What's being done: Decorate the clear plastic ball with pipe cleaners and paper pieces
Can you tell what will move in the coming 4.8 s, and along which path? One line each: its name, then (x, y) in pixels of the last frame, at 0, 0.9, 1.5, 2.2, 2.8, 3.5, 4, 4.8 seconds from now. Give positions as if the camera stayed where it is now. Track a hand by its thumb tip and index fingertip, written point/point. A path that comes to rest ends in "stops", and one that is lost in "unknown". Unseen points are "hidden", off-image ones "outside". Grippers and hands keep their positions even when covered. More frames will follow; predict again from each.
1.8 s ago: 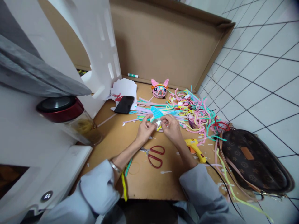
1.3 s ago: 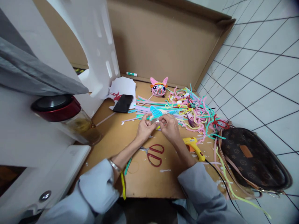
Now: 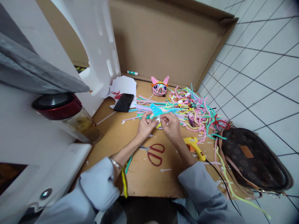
small white paper cutout: (158, 120) (158, 120) (158, 120) (159, 119) (146, 125) (157, 130) (165, 133) (166, 132)
left hand: (158, 120)/(152, 113) (156, 120)/(153, 114) (157, 120)/(153, 114) (144, 113)/(144, 114) (137, 112)/(149, 112) (145, 116)/(146, 117) (163, 135)/(164, 133) (164, 133)/(162, 133)
right hand: (162, 120)/(159, 120) (162, 120)/(159, 121) (162, 120)/(159, 120) (164, 117)/(162, 118) (148, 124)/(146, 125) (173, 115)/(170, 115) (166, 134)/(164, 134) (170, 134)/(168, 137)

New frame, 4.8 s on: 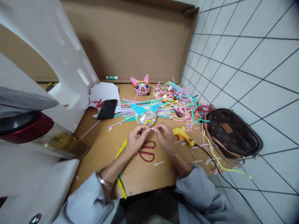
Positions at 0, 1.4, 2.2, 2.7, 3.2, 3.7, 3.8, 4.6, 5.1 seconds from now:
small white paper cutout: (152, 128) (146, 133) (140, 127) (144, 131) (142, 130) hidden hidden hidden hidden
white paper scrap: hidden hidden (134, 133) (139, 135) (139, 132) (139, 135) (139, 135) (141, 132) (134, 127)
left hand: (149, 129)/(148, 130) (135, 132)/(138, 131) (140, 129)/(138, 129) (144, 135)/(139, 126) (143, 133)/(140, 126) (143, 136)/(142, 130) (143, 136)/(142, 131) (142, 133)/(142, 129) (138, 128)/(137, 118)
right hand: (155, 129)/(154, 132) (147, 132)/(149, 134) (141, 129)/(142, 130) (144, 127)/(147, 128) (144, 132)/(145, 132) (146, 132)/(145, 135) (146, 132)/(145, 135) (149, 130)/(150, 132) (146, 134)/(146, 132)

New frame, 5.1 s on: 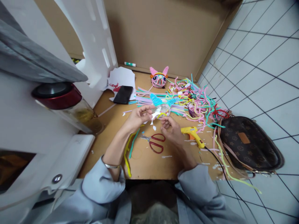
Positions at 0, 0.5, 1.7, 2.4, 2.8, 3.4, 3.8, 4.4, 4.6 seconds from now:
red-handled scissors: (155, 142) (155, 142) (153, 123) (157, 127) stops
white paper scrap: (154, 117) (157, 125) (136, 103) (146, 111) (145, 111) (145, 110) (147, 112) (147, 110) (146, 109)
left hand: (155, 118)/(155, 108) (162, 126)/(157, 122) (141, 103)/(136, 102) (149, 114)/(146, 107) (148, 114)/(145, 106) (147, 113)/(144, 105) (149, 116)/(147, 106) (147, 115)/(145, 104) (146, 111)/(142, 102)
right hand: (161, 126)/(160, 124) (161, 122)/(159, 124) (147, 122)/(147, 115) (146, 126)/(148, 124) (146, 126)/(146, 122) (147, 127)/(146, 124) stops

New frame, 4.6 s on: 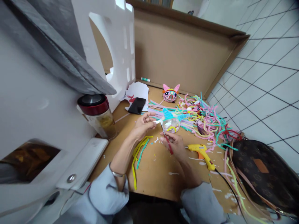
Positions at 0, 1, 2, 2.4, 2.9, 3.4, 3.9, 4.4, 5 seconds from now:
left hand: (159, 124)/(155, 115) (162, 123)/(158, 123) (161, 127)/(158, 128) (162, 126)/(156, 128) (162, 126)/(157, 129) (162, 128)/(157, 130) (160, 128)/(156, 129) (159, 129)/(157, 130) (161, 129)/(158, 126)

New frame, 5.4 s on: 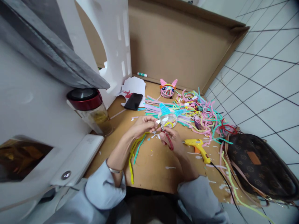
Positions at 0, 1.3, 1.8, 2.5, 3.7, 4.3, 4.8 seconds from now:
red-handled scissors: (166, 135) (157, 144) (159, 146) (158, 154) stops
white paper scrap: (158, 122) (148, 110) (156, 117) (161, 123) (167, 131) (166, 129) (169, 134)
left hand: (158, 127)/(157, 124) (150, 113)/(147, 112) (156, 118)/(157, 116) (163, 126)/(158, 122) (169, 134)/(168, 128) (169, 130)/(164, 129) (170, 138)/(167, 125)
right hand: (158, 134)/(157, 133) (154, 146)/(152, 141) (160, 148)/(152, 147) (159, 138)/(159, 139) (169, 131)/(168, 136) (172, 128)/(168, 131) (169, 130)/(169, 132)

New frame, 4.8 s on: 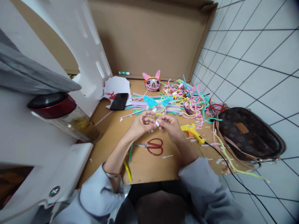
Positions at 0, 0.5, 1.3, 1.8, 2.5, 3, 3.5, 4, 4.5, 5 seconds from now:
white paper scrap: (157, 123) (158, 122) (158, 120) (157, 120) (156, 120) (152, 116) stops
left hand: (159, 127)/(154, 115) (162, 126)/(158, 125) (159, 122)/(155, 123) (161, 120)/(159, 124) (158, 119)/(157, 122) (153, 118)/(150, 117) (151, 117)/(147, 115) (154, 116)/(152, 117) (154, 116)/(152, 114) (154, 116)/(151, 114)
right hand: (156, 119)/(158, 122) (159, 117)/(160, 120) (160, 117)/(161, 120) (159, 118)/(160, 119) (158, 120)/(156, 123) (159, 113)/(157, 114) (156, 112)/(154, 112) (154, 116)/(155, 117) (154, 118)/(153, 120) (150, 118)/(153, 118)

